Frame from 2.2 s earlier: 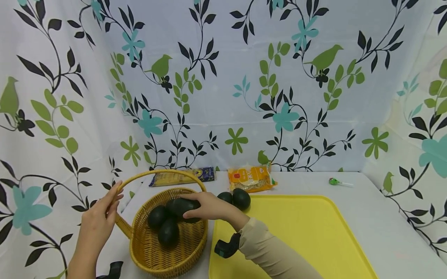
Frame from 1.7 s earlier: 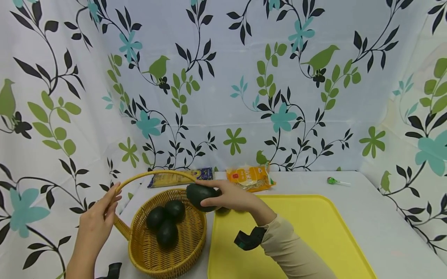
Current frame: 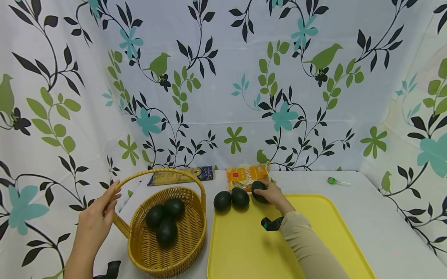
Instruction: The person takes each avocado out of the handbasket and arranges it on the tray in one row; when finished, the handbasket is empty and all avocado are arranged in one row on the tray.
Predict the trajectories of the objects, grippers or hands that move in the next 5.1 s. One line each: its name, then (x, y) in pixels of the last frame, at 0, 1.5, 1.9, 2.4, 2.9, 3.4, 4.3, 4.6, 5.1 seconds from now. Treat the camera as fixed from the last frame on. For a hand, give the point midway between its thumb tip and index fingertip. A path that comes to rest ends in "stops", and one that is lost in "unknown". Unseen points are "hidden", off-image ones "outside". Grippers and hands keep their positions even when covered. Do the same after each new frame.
right hand: (254, 184) (252, 188) (251, 176) (234, 161) (212, 152) (180, 159) (151, 202) (162, 214) (164, 228)

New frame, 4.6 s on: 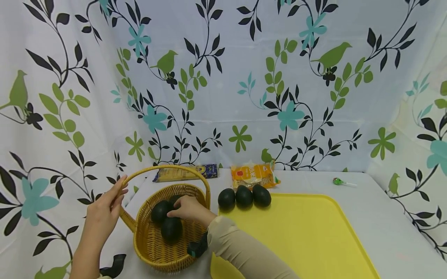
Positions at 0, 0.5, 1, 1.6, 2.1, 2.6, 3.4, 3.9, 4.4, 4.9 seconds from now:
dark green avocado: (171, 229) (171, 230) (171, 229) (172, 226) (179, 214) (189, 211) (249, 187) (279, 179) (292, 178) (288, 183)
right hand: (168, 210) (170, 224) unknown

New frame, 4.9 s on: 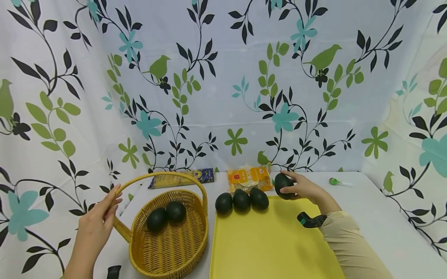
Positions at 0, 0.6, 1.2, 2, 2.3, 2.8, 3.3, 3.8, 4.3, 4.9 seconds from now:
dark green avocado: (285, 186) (279, 197) stops
right hand: (276, 180) (269, 192) (268, 193) (266, 176) (252, 170) (234, 170) (204, 176) (190, 181) (174, 186) (161, 199)

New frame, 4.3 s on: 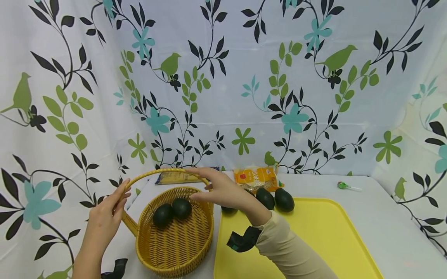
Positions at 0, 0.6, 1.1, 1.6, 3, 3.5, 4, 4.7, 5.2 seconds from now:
dark green avocado: (182, 208) (182, 208) (182, 208) (180, 205) (181, 209) (181, 203) (192, 209) (229, 202) (261, 189)
right hand: (183, 183) (169, 195) (172, 200) (173, 205) (175, 207) (174, 200) (184, 206) (222, 198) (254, 186)

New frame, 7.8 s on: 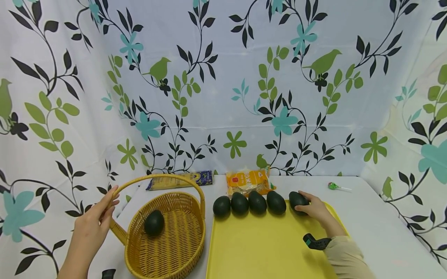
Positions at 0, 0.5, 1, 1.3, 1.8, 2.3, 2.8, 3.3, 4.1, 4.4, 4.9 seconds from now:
right hand: (293, 198) (287, 199) (287, 198) (289, 194) (277, 176) (254, 176) (215, 183) (186, 192) (163, 200) (153, 202) (146, 200)

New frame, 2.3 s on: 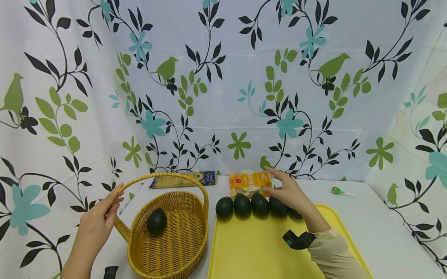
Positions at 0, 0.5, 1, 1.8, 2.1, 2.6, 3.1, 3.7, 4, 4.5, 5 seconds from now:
right hand: (259, 178) (221, 183) (191, 191) (169, 198) (158, 200) (151, 198) (147, 205) (145, 214) (145, 216) (146, 218) (145, 220)

